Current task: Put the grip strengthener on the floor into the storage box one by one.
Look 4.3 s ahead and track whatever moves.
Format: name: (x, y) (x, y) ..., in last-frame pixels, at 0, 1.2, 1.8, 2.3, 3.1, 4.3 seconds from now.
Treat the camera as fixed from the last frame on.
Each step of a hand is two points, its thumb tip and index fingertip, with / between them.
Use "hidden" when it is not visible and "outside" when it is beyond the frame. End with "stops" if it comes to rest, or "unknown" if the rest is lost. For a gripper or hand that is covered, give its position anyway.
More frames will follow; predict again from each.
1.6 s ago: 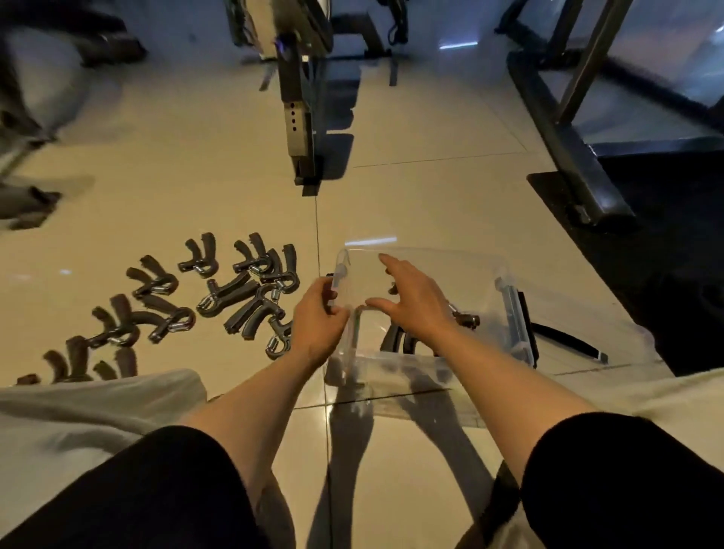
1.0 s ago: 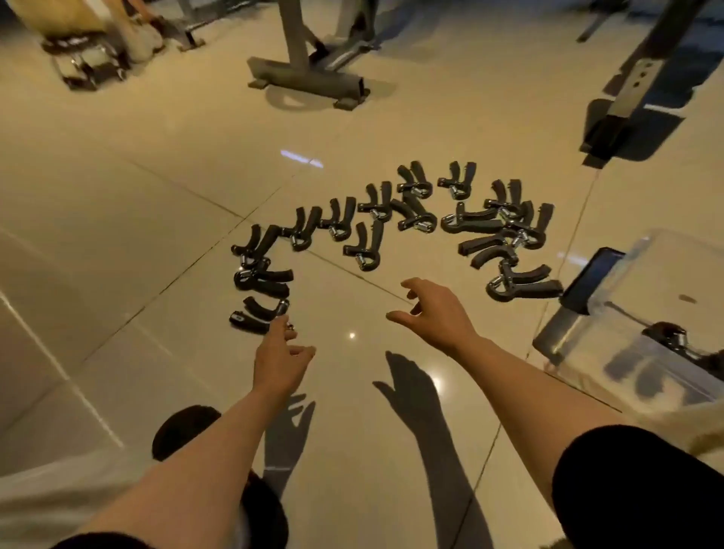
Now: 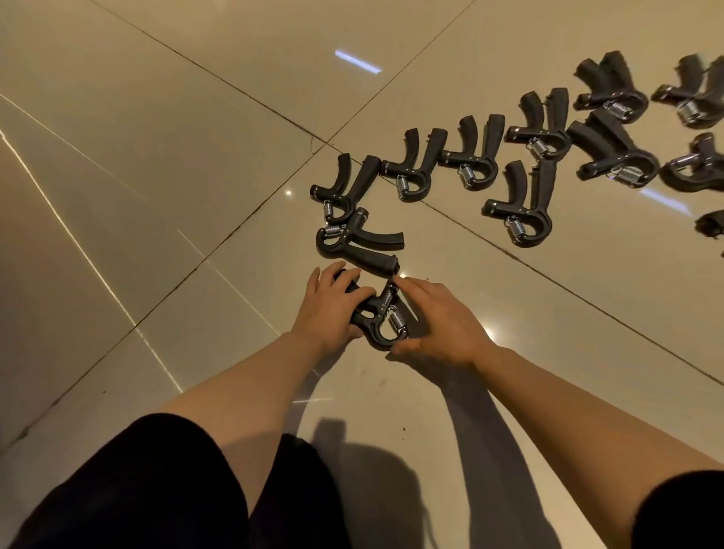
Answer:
black grip strengthener: (374, 311) hidden hidden hidden outside outside

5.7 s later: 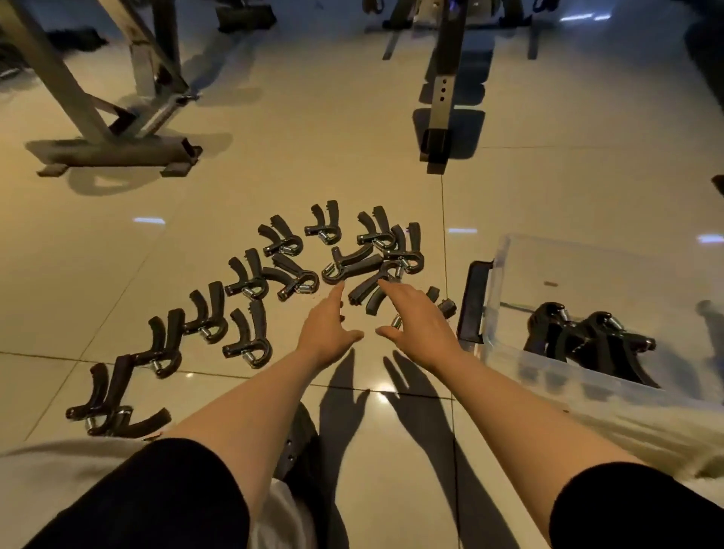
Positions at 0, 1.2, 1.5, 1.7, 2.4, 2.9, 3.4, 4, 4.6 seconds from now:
black grip strengthener: (437, 306) (401, 324) (373, 304) (358, 278) (533, 241) (610, 306) (681, 328) (638, 324) (620, 338)
left hand: (366, 333)/(341, 280) (392, 354)/(392, 313) (363, 337)/(370, 294) (335, 318)/(356, 263) (477, 231)/(493, 204) (578, 255)/(592, 241) (655, 282)/(646, 275) (639, 346)/(622, 287) (635, 363)/(594, 306)
right hand: (376, 327)/(380, 276) (411, 347)/(410, 316) (387, 329)/(387, 306) (370, 304)/(368, 291) (521, 285)/(545, 272) (641, 330)/(710, 256) (701, 343)/outside (659, 321)/(678, 299) (636, 373)/(638, 328)

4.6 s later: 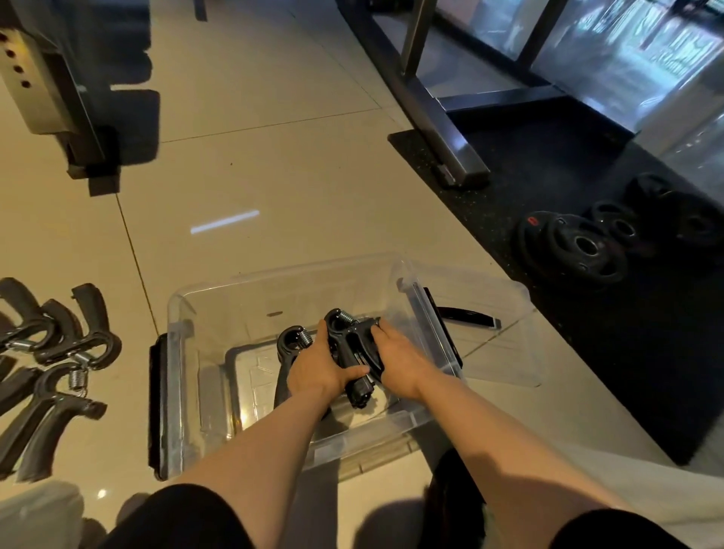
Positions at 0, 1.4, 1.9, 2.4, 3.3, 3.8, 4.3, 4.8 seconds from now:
black grip strengthener: hidden hidden hidden outside hidden outside (287, 350) (304, 359)
right hand: (378, 372)/(367, 322) outside outside outside unknown

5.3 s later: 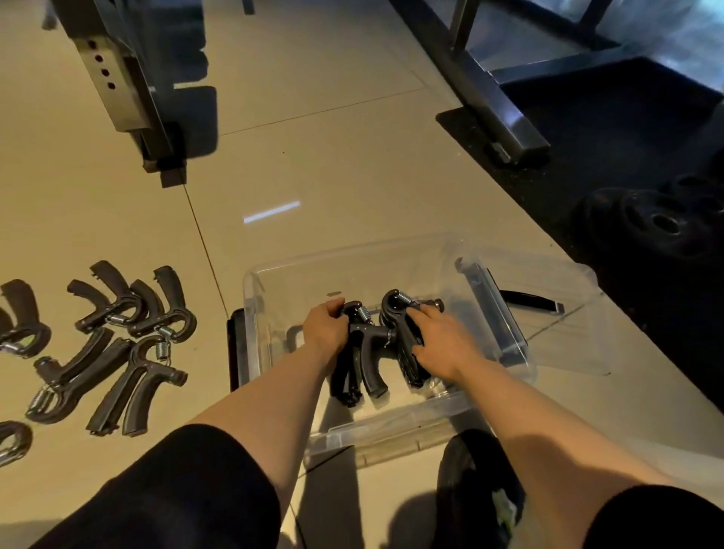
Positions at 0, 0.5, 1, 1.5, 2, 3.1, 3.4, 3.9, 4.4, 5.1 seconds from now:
black grip strengthener: (137, 385) (137, 385) (137, 385) (137, 385) (125, 388) (53, 340) (198, 287) (405, 319) (418, 322) (418, 324)
left hand: (348, 321)/(342, 303) (364, 339)/(342, 311) (367, 323)/(336, 278) (168, 384)/(128, 341) (53, 458)/(25, 431) (69, 385)/outside (200, 334)/(141, 291) (404, 352)/(401, 330) (419, 337)/(401, 315) (400, 330)/(397, 329)
right hand: (415, 342)/(408, 303) (418, 346)/(409, 306) (403, 334)/(404, 285) (184, 367)/(176, 299) (109, 427)/(108, 395) (85, 350)/(43, 320) (235, 284)/(197, 262) (444, 307)/(424, 274) (468, 316)/(465, 268) (467, 311)/(458, 279)

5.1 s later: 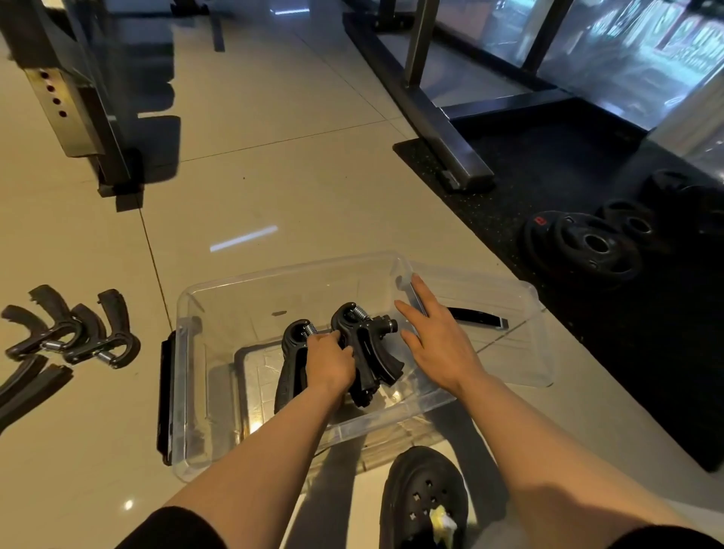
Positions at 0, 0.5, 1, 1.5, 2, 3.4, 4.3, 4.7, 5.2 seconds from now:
left hand: (345, 348)/(344, 348) (375, 355)/(348, 337) (383, 359)/(345, 322) (335, 348)/(304, 307) outside outside outside outside outside
right hand: (402, 327)/(394, 296) (403, 327)/(395, 293) (403, 328)/(395, 291) (387, 331)/(392, 284) (30, 426)/(32, 345) outside outside outside outside

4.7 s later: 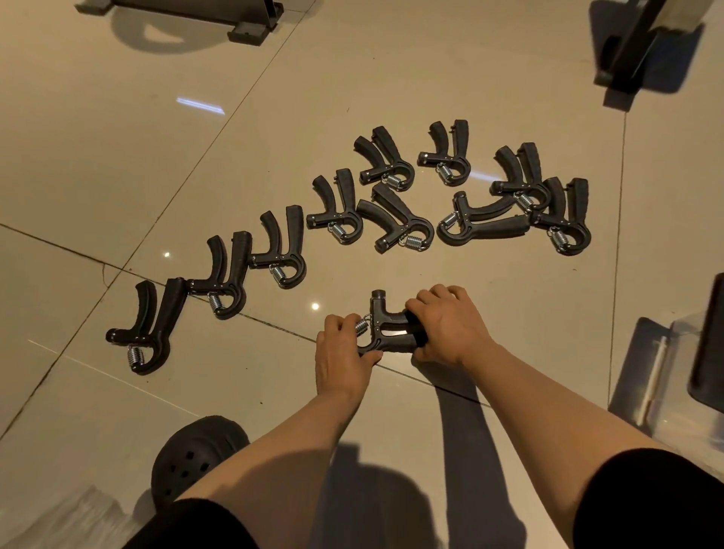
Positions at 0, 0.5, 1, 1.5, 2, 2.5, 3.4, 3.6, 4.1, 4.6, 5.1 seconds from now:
black grip strengthener: (387, 327) (528, 237) outside outside outside outside outside outside outside stops
left hand: (379, 349)/(360, 317) (515, 257)/(492, 229) outside outside outside outside outside outside outside outside (320, 413)/(290, 371)
right hand: (408, 350)/(407, 310) (539, 303)/(577, 263) outside outside outside outside outside outside outside outside (474, 392)/(472, 326)

